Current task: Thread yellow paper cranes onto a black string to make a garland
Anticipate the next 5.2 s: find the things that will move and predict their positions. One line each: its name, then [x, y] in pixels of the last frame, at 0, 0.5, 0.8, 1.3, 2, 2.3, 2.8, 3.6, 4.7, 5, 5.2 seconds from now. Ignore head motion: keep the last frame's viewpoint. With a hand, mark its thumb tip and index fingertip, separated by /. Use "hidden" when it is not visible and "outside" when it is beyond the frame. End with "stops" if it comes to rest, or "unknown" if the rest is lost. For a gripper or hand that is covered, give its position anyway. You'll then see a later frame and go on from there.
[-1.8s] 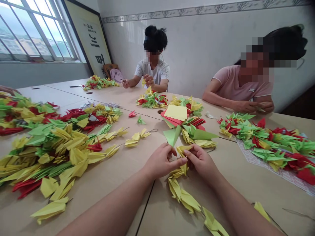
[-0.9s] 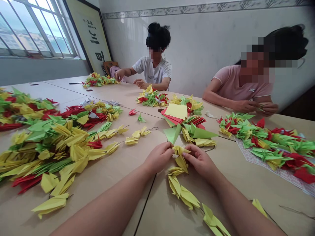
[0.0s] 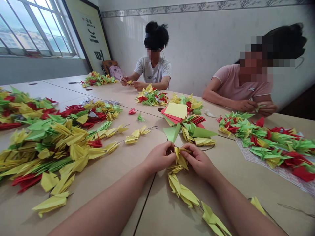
left hand: [177, 154]/[175, 154] [179, 148]/[175, 154] [180, 150]/[176, 155] [183, 152]/[178, 158] [184, 151]/[179, 158] [183, 151]/[179, 156] [183, 151]/[179, 158] [180, 147]/[177, 154] [183, 155]/[180, 159] stops
right hand: [181, 151]/[181, 153] [183, 149]/[184, 154] [184, 149]/[186, 155] [185, 150]/[185, 155] [184, 152]/[186, 157] [185, 151]/[189, 156] [183, 152]/[185, 159] [184, 150]/[185, 154] [185, 155]/[188, 156] [184, 157]/[188, 159] [185, 151]/[186, 158]

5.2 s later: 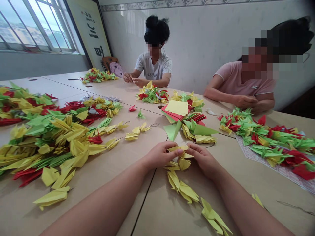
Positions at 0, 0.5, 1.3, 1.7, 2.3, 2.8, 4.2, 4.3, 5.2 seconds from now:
string of yellow paper cranes: [185, 190] [184, 190] [185, 190] [185, 191] [186, 191] [186, 191] [190, 195] [190, 194] [192, 191]
left hand: [184, 150]/[180, 155] [177, 142]/[175, 149] [174, 139]/[174, 147] [175, 140]/[174, 148] [175, 142]/[174, 145] [172, 141]/[173, 142] [182, 158]/[175, 162] [181, 160]/[175, 163] [180, 153]/[179, 152]
right hand: [185, 148]/[186, 155] [185, 145]/[183, 148] [178, 164]/[176, 153] [179, 161]/[176, 156] [181, 153]/[181, 154] [181, 157]/[181, 156] [180, 153]/[179, 152] [180, 153]/[179, 151] [186, 157]/[183, 157]

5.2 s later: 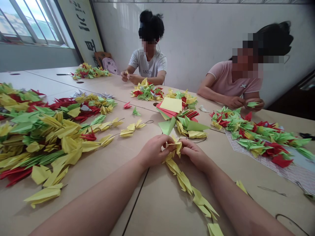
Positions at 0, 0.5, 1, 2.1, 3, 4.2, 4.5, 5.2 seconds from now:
left hand: [174, 147]/[173, 147] [174, 142]/[170, 149] [174, 141]/[170, 148] [175, 143]/[173, 149] [174, 140]/[168, 148] [177, 146]/[171, 147] stops
right hand: [179, 151]/[177, 151] [176, 143]/[176, 147] [178, 142]/[179, 148] [178, 142]/[179, 149] [177, 144]/[177, 145] stops

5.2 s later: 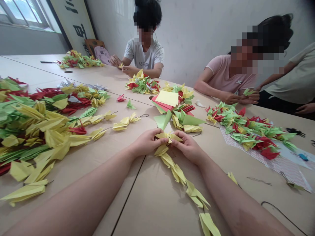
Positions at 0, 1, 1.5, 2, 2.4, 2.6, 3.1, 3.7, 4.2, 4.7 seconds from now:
string of yellow paper cranes: [179, 174] [180, 178] [195, 196] [174, 171] [176, 170] [176, 171] [178, 175] stops
left hand: [170, 140]/[165, 141] [165, 141]/[160, 145] [166, 141]/[162, 144] [164, 136]/[159, 141] [164, 134]/[161, 137] [165, 134]/[163, 140] [166, 136]/[163, 139] [171, 142]/[165, 147] stops

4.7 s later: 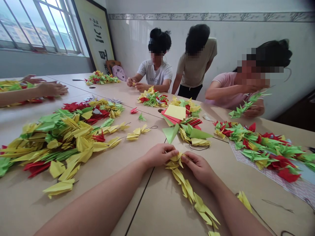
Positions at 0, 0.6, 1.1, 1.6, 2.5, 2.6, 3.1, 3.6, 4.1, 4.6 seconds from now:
left hand: [179, 152]/[174, 158] [181, 154]/[176, 149] [173, 151]/[176, 151] [172, 153]/[176, 152] [170, 147]/[172, 145] [170, 147]/[173, 146] [164, 143]/[167, 138] [178, 149]/[170, 156] [182, 165]/[173, 158] [182, 161]/[176, 159]
right hand: [181, 156]/[181, 164] [192, 150]/[188, 152] [187, 156]/[183, 158] [182, 158]/[183, 163] [184, 154]/[182, 157] [183, 156]/[180, 158] [184, 154]/[183, 152] [182, 157]/[180, 158] [182, 156]/[181, 155] [188, 149]/[182, 153]

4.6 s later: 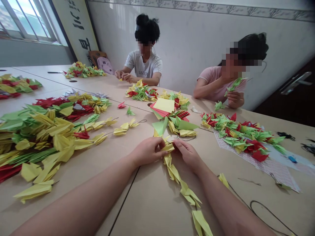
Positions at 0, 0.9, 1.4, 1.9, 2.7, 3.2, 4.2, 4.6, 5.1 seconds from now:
left hand: [168, 152]/[163, 151] [166, 148]/[167, 150] [169, 150]/[166, 152] [169, 154]/[166, 153] [170, 149]/[165, 148] [166, 149]/[169, 148] [171, 149]/[168, 152] [170, 153]/[168, 155] [170, 153]/[168, 155]
right hand: [175, 140]/[169, 144] [171, 147]/[170, 139] [172, 147]/[170, 145] [175, 143]/[176, 145] [176, 143]/[178, 145] [176, 142]/[177, 145] [175, 142]/[166, 141] [179, 139]/[170, 140] [180, 138]/[171, 137]

